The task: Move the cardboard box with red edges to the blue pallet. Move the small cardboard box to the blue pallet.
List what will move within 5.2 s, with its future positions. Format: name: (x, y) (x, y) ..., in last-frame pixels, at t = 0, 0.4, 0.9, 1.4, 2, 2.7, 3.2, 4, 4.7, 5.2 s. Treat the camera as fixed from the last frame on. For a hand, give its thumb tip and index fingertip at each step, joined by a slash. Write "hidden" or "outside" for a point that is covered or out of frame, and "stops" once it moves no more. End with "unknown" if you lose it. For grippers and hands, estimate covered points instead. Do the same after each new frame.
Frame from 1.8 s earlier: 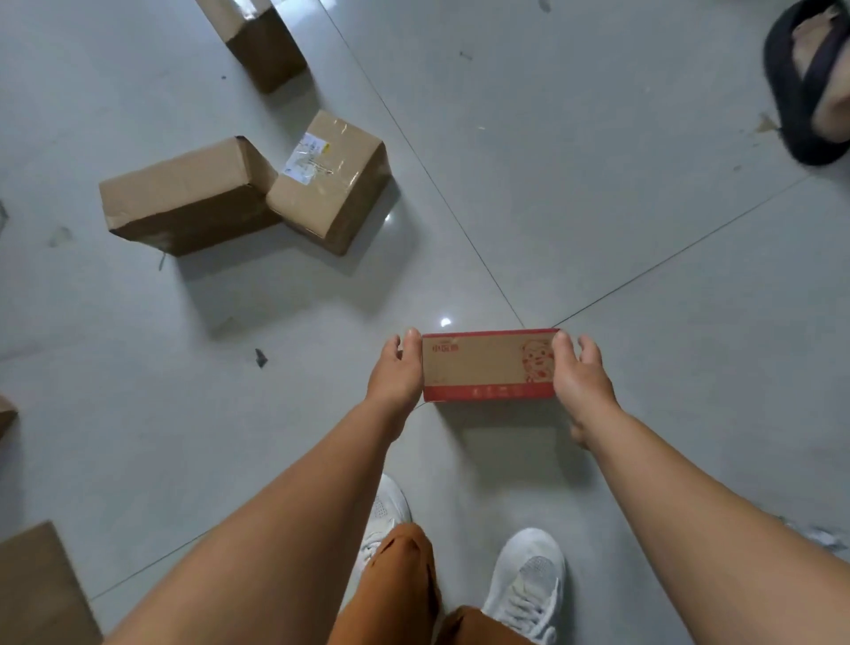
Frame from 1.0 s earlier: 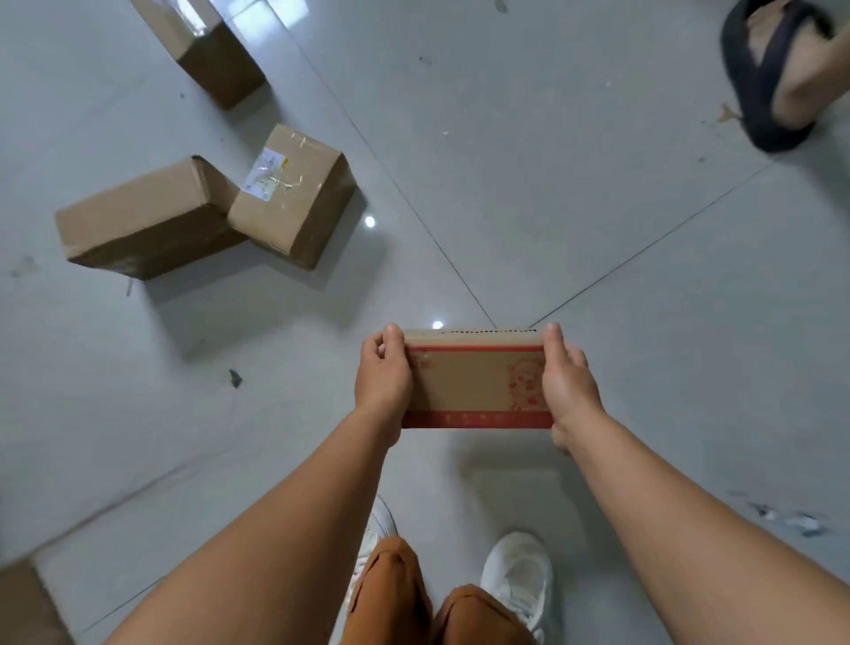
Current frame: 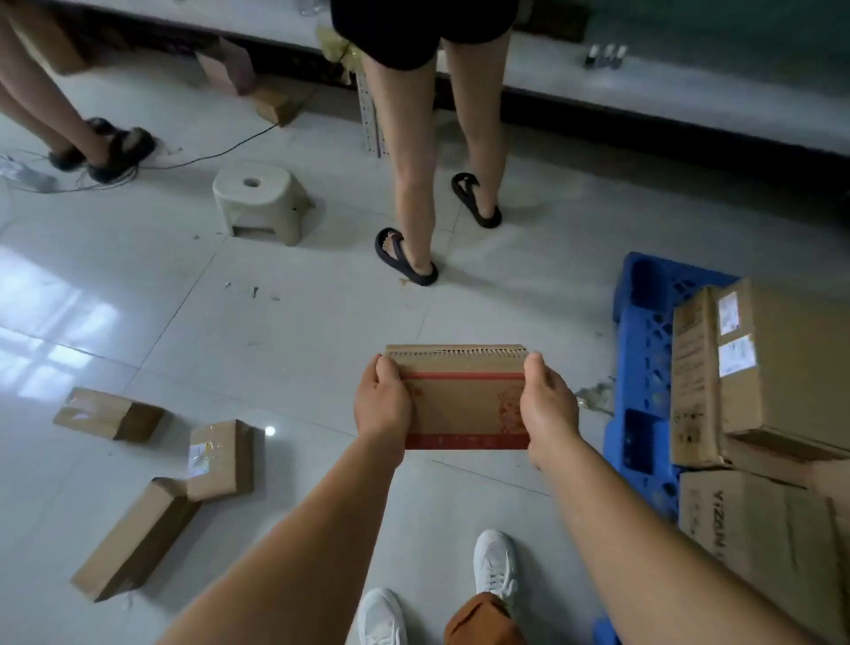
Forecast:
cardboard box with red edges: (462, 396) (650, 382) outside outside outside outside outside outside outside hidden
left hand: (381, 361)/(408, 373) (576, 306)/(604, 330) outside outside outside outside outside outside outside outside
right hand: (537, 348)/(520, 367) (784, 369)/(743, 386) outside outside outside outside outside outside outside outside

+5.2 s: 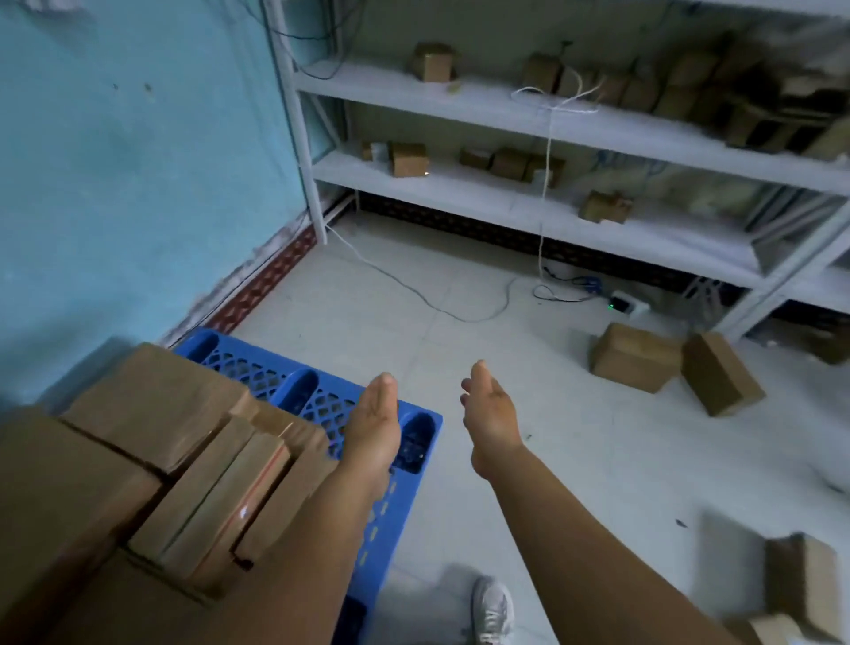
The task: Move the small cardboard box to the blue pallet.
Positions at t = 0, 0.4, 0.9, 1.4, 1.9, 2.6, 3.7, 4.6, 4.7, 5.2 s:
small taped cardboard box: (636, 356) (636, 356) (636, 356) (636, 356) (636, 356) (636, 356) (663, 319) (623, 256) (606, 256) (519, 287)
left hand: (385, 372)/(387, 377) (567, 335)/(560, 346) (677, 288)/(661, 301) (691, 248)/(677, 266) (707, 255)/(692, 273) (648, 311)/(634, 321) (648, 293)/(624, 294) (607, 240)/(584, 253) (590, 243)/(564, 258) (496, 283)/(465, 308)
right hand: (480, 363)/(470, 372) (663, 352)/(634, 362) (781, 314)/(744, 328) (796, 273)/(767, 294) (794, 278)/(772, 294) (703, 325)/(701, 337) (689, 304)/(700, 314) (642, 232)/(643, 232) (624, 232)/(625, 231) (528, 255)/(526, 249)

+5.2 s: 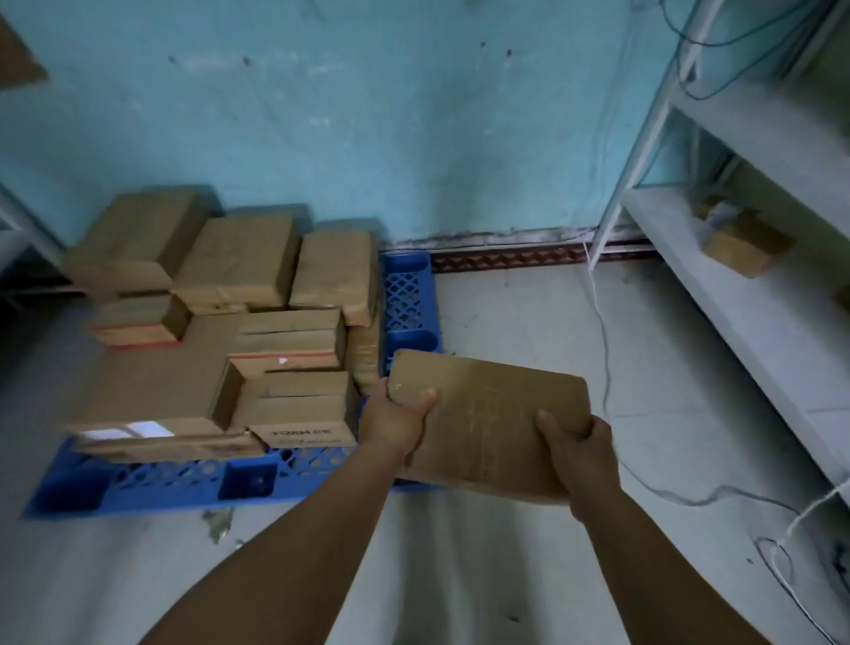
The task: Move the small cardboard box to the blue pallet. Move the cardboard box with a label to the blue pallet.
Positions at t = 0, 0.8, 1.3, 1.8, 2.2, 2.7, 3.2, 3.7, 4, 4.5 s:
small taped cardboard box: (489, 426) (287, 333) (172, 331) (94, 335) (76, 337) (102, 334) (90, 330) (82, 339) stops
left hand: (431, 383)/(395, 374) (217, 316)/(181, 339) (94, 320)/(73, 343) (30, 320)/(4, 337) (16, 326)/outside (55, 325)/(42, 325) (52, 317)/(25, 323) (58, 276)/(50, 291) (110, 248)/(122, 262) (188, 259)/(214, 274)
right hand: (540, 409)/(583, 412) (313, 296)/(350, 289) (186, 292)/(238, 283) (111, 307)/(166, 300) (96, 320)/(142, 311) (119, 323)/(155, 319) (114, 316)/(152, 313) (132, 272)/(168, 283) (176, 246)/(190, 265) (232, 284)/(242, 305)

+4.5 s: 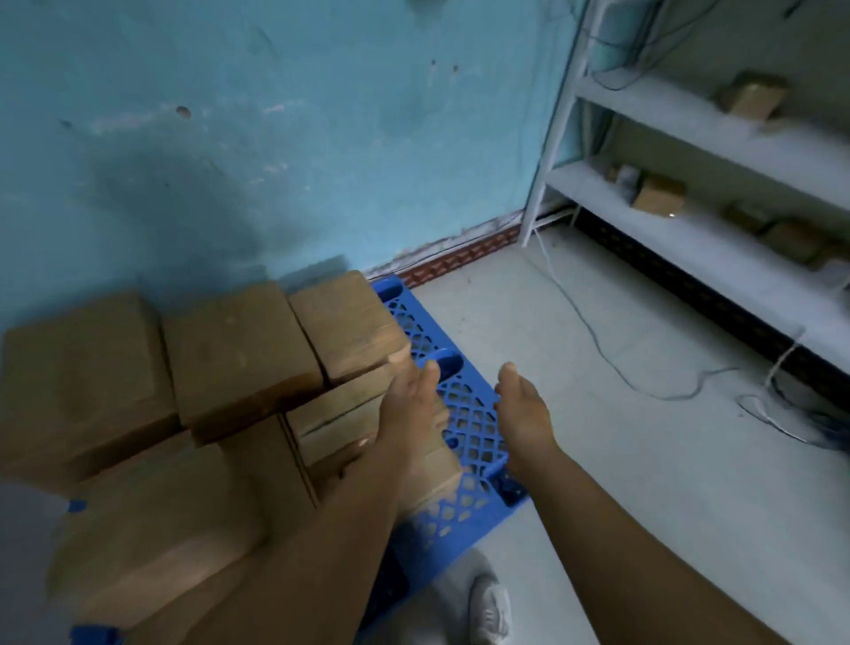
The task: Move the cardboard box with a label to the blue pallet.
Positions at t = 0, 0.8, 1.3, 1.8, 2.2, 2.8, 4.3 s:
left hand: (430, 362)/(429, 368) outside outside outside outside outside outside
right hand: (512, 369)/(495, 388) outside outside outside outside outside outside

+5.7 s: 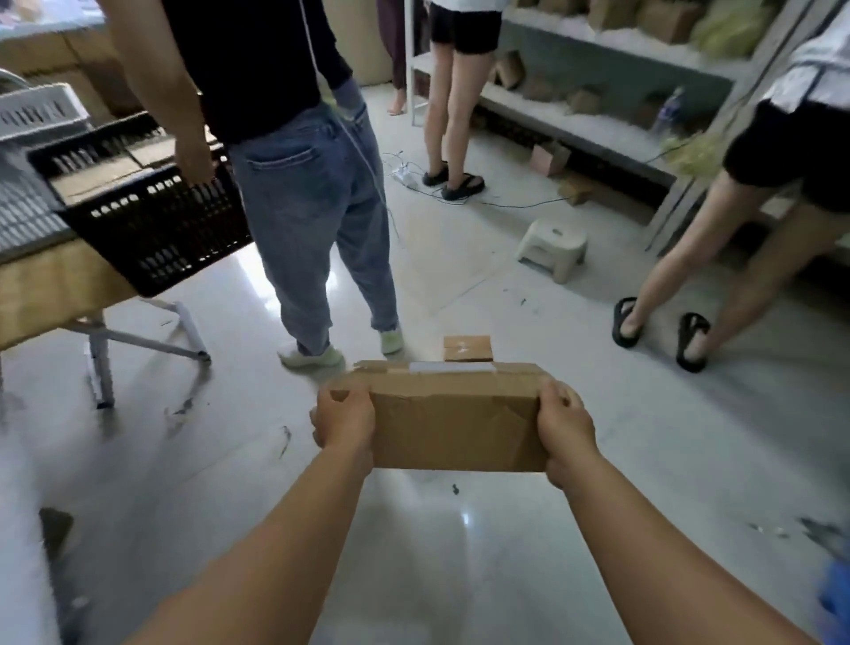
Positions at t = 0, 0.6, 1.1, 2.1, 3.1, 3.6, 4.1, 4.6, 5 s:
creased cardboard box with a label: (454, 416) (804, 508) outside outside outside outside outside outside outside
left hand: (345, 379)/(338, 377) (736, 418)/(705, 411) outside outside outside outside outside outside outside
right hand: (551, 378)/(555, 379) outside outside unknown

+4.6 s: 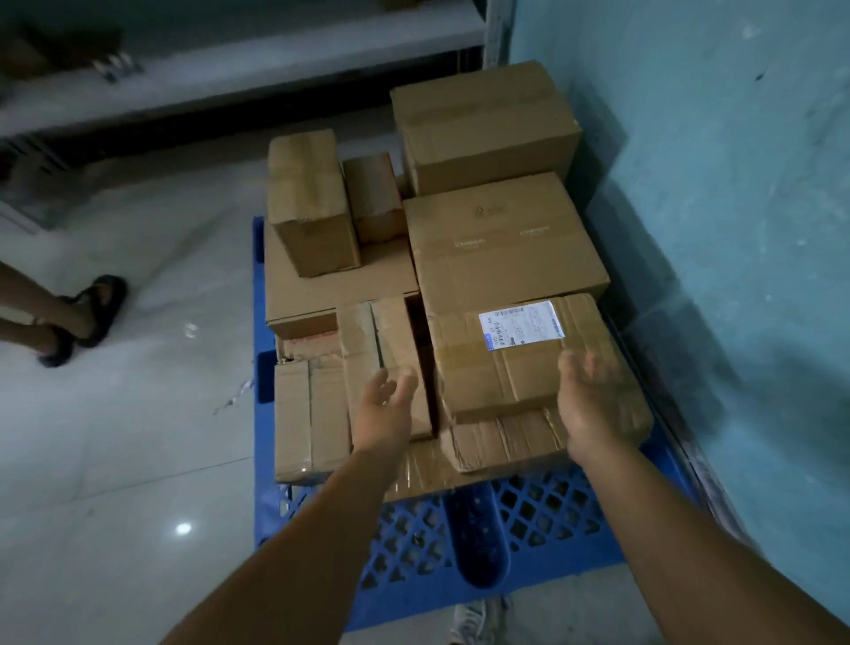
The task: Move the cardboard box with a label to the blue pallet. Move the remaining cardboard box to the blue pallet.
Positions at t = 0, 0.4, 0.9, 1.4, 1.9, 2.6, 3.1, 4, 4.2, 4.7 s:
left hand: (410, 371)/(385, 365) (101, 489)/(131, 467) outside unknown
right hand: (569, 348)/(591, 347) (311, 424)/(342, 398) outside outside outside outside outside outside outside outside

